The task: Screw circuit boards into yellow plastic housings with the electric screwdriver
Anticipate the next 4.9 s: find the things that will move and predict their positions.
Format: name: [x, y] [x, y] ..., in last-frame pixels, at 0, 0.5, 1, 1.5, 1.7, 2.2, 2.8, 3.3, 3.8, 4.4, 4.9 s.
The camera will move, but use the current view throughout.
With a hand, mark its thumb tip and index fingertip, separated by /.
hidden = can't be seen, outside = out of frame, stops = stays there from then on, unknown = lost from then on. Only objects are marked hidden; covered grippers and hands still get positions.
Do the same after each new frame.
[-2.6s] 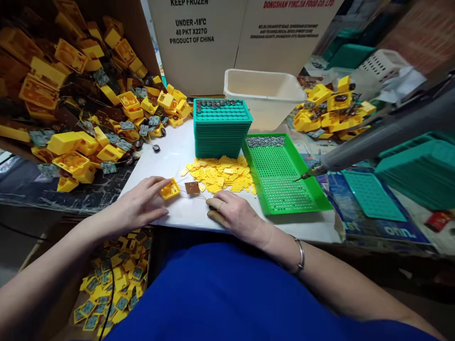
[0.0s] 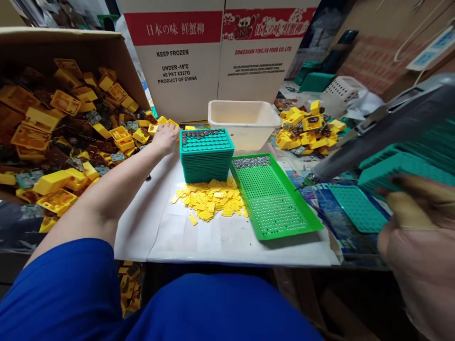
yellow plastic housing: hidden [142, 154] [144, 234] [149, 229] [157, 233] [167, 249] [178, 249] [194, 255] [211, 243] [209, 235] [211, 246]
small wired circuit board: hidden hidden [149, 217] [163, 218] [177, 228] [188, 227] [190, 226] hidden hidden [221, 218] hidden
left hand: [178, 141]/[180, 137] [139, 158]/[134, 149] [116, 247]/[127, 234] [148, 238]/[144, 234] [169, 240]/[158, 242] [165, 257]/[173, 239] [183, 263]/[178, 242] [188, 261]/[204, 236] [224, 258]/[212, 233] [223, 245]/[211, 225] [221, 254]/[214, 233]
right hand: [381, 191]/[396, 177] [274, 234]/[259, 230] [167, 215]/[165, 216] [177, 212]/[178, 215] [199, 231]/[201, 235] [207, 244]/[208, 247] [204, 246]/[208, 248] [211, 224]/[213, 230] [219, 246]/[217, 244] [222, 247]/[211, 244] [230, 231]/[221, 223]

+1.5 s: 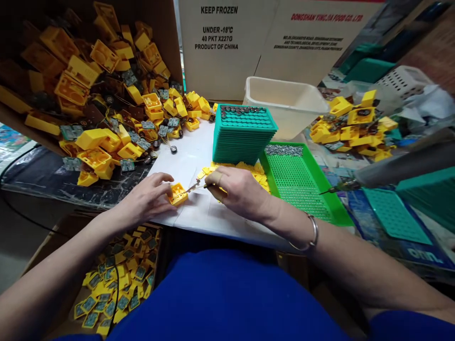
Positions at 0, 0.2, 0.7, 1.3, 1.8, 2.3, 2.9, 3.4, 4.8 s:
yellow plastic housing: [177, 195] [186, 200] [196, 215] [207, 217] [228, 223] [244, 215] [244, 207] [248, 216] [241, 198]
small wired circuit board: [193, 187] [205, 198] [215, 200] [217, 199] hidden hidden [256, 194] hidden [253, 213]
left hand: [176, 204]/[170, 200] [196, 208]/[184, 209] [194, 222]/[199, 208] [211, 229]/[204, 211] [225, 226]/[231, 210] [256, 230]/[242, 208] [256, 219]/[242, 199] [258, 225]/[247, 207] [252, 200]/[239, 186]
right hand: [209, 182]/[207, 186] [227, 204]/[227, 209] [230, 218]/[230, 221] [228, 220]/[230, 222] [248, 197]/[243, 205] [251, 219]/[247, 218] [255, 220]/[242, 217] [267, 207]/[259, 198] [264, 225]/[256, 208]

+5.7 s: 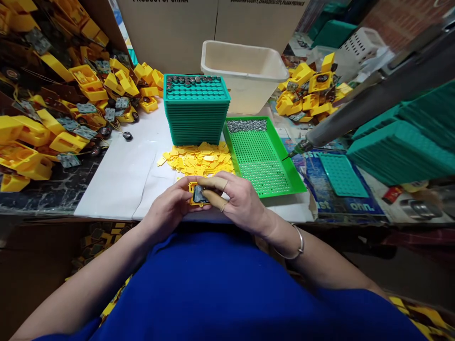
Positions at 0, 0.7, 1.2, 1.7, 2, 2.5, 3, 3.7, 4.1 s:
grey electric screwdriver: [380, 93] [380, 93] [410, 32] [369, 61] [326, 78] [321, 81] [434, 57] [393, 78] [392, 81]
yellow plastic housing: [198, 194] [202, 194] [219, 194] [229, 192] stops
small wired circuit board: [199, 194] [202, 194] [219, 194] [229, 192] stops
left hand: [196, 194]/[205, 183] [200, 194]/[209, 181] [219, 194]/[223, 184] [230, 190]/[234, 183] stops
right hand: [204, 192]/[196, 183] [202, 194]/[197, 196] [353, 95]/[374, 63] [299, 98]/[286, 96] [274, 97]/[259, 96] [267, 103]/[259, 102] [306, 97]/[275, 126] [261, 145]/[263, 143] [267, 142]/[257, 149]

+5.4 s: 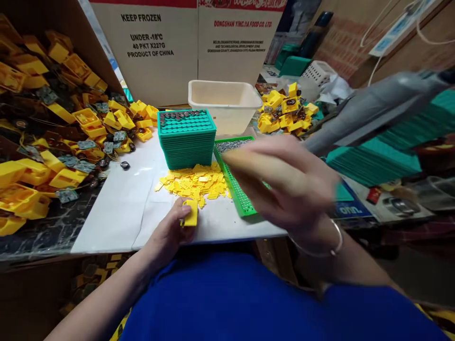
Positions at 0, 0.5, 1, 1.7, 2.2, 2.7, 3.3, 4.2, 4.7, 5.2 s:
yellow plastic housing: [189, 213] [182, 212] [173, 213] [176, 211] [186, 214] [183, 215] [177, 211] [157, 223] [184, 221] [194, 212]
left hand: [194, 208]/[192, 210] [179, 206]/[186, 201] [169, 210]/[175, 200] [191, 218]/[178, 196] [187, 209]/[184, 201] [184, 211]/[180, 203] [186, 218]/[180, 201] [159, 216]/[161, 211] [185, 215]/[188, 208] [201, 217]/[201, 204]
right hand: [224, 156]/[204, 148] [176, 116]/[172, 120] [168, 124]/[166, 128] [175, 204]/[175, 203] [179, 175]/[180, 175] [164, 118]/[162, 119] [181, 210]/[184, 207] [155, 183]/[148, 179] [194, 221]/[197, 217] [200, 213]/[200, 209]

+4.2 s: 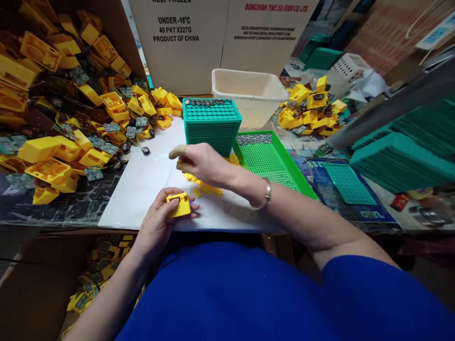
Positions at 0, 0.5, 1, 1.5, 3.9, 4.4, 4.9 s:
grey electric screwdriver: [402, 106] [402, 106] [402, 106] [402, 106] hidden [413, 131] [372, 89]
yellow plastic housing: [179, 205] [206, 204] [216, 197] [223, 202] [238, 196] [233, 208] hidden
left hand: [182, 198]/[182, 194] [208, 198]/[210, 193] [222, 202]/[222, 190] [224, 196]/[230, 192] [243, 191]/[243, 187] [242, 206]/[237, 205] [129, 160]/[132, 156]
right hand: [178, 167]/[170, 163] [218, 204]/[218, 202] [222, 198]/[222, 194] [361, 165]/[326, 161] unknown

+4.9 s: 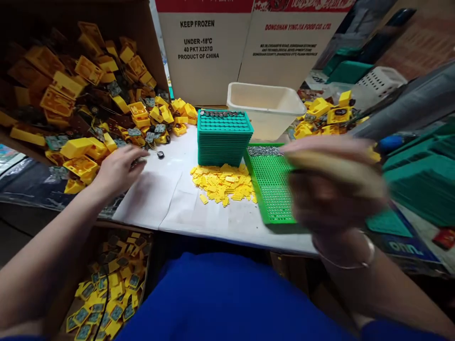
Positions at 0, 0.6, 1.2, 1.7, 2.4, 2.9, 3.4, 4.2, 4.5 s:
yellow plastic housing: hidden hidden hidden [160, 174] [162, 176] [165, 176] [178, 189] [201, 214] [203, 217]
bunch of yellow housings with wired boards: hidden [138, 136] [171, 163] [169, 162] [163, 160] stops
left hand: [145, 161]/[148, 158] [138, 140]/[141, 136] [166, 166]/[176, 155] [152, 154]/[153, 152] [152, 152]/[158, 147] [163, 182]/[171, 168] unknown
right hand: [238, 177]/[229, 171] [160, 157]/[158, 157] [200, 190]/[190, 188] [211, 188]/[202, 186] [210, 207]/[206, 210] [207, 210]/[205, 210] [191, 190]/[187, 176] [233, 211]/[220, 204] [241, 225]/[235, 215]

